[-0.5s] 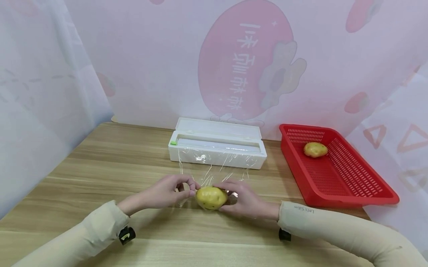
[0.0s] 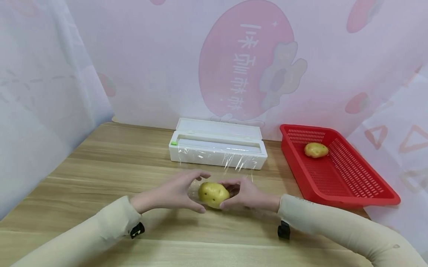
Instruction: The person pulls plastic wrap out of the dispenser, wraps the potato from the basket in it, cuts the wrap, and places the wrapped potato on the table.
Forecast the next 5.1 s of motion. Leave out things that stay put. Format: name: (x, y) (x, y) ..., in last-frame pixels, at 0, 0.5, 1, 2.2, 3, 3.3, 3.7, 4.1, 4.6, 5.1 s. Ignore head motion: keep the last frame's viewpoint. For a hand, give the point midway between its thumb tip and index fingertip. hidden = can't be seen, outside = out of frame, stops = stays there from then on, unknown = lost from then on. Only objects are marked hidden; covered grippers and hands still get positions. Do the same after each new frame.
yellow potato: (213, 195) (216, 194) (218, 189) (218, 179) (221, 172) (221, 172) (220, 170) (219, 170) stops
left hand: (200, 191) (207, 192) (208, 184) (206, 177) (212, 173) (212, 172) (210, 172) (210, 172) (212, 171) (207, 168)
right hand: (210, 194) (213, 192) (220, 188) (213, 180) (219, 169) (219, 170) (217, 170) (215, 172) stops

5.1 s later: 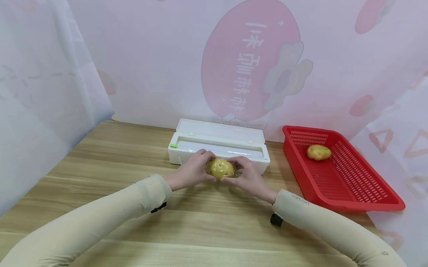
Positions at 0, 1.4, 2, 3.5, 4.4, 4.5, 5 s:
left hand: (208, 170) (209, 170) (208, 174) (206, 170) (203, 166) (201, 164) (185, 151)

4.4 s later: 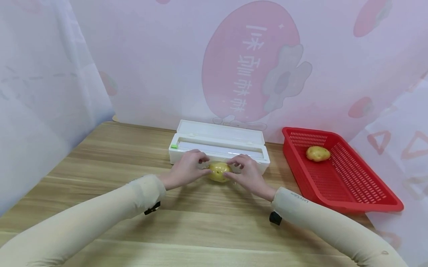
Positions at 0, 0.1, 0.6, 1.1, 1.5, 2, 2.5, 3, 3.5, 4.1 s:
left hand: (203, 166) (201, 164) (186, 151) (174, 146) (175, 147) (175, 151) stops
right hand: (217, 169) (217, 169) (216, 167) (200, 153) (186, 148) (174, 146) (169, 146) (167, 147) (171, 147) (172, 147)

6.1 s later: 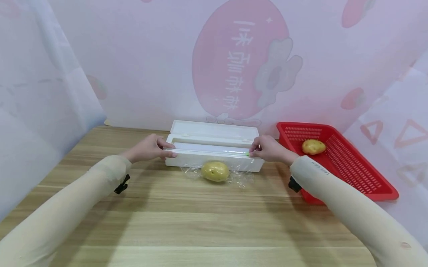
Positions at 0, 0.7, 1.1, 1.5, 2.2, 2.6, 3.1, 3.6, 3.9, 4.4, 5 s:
green slide cutter: (248, 154) (257, 156) (260, 156) (260, 155) hidden hidden (261, 155) stops
left hand: (169, 154) (169, 154) (168, 154) (169, 153) (170, 152) (170, 155) (170, 164) (171, 169) (175, 174) (171, 174) (173, 176)
right hand: (242, 155) (250, 156) (253, 156) (253, 152) (245, 158) (245, 162) (245, 165) (244, 173) (242, 179) stops

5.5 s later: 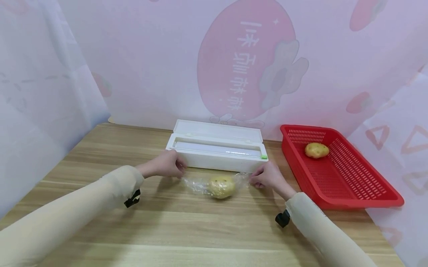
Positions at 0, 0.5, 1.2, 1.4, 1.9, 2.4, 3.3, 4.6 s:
clear plastic wrap sheet: (218, 185) (219, 190) (218, 193) (221, 193) (221, 191) (225, 198) (222, 197) (221, 198)
left hand: (176, 174) (185, 170) (207, 184) (208, 198) (206, 200) (212, 195) (214, 194) (204, 187)
right hand: (242, 179) (242, 178) (218, 179) (214, 183) (214, 184) (218, 185) (219, 186) (219, 211)

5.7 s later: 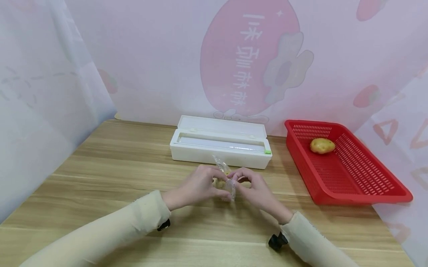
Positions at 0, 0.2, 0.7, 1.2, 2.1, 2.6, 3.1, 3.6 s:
left hand: (223, 190) (222, 187) (218, 185) (220, 181) (221, 183) (218, 179) stops

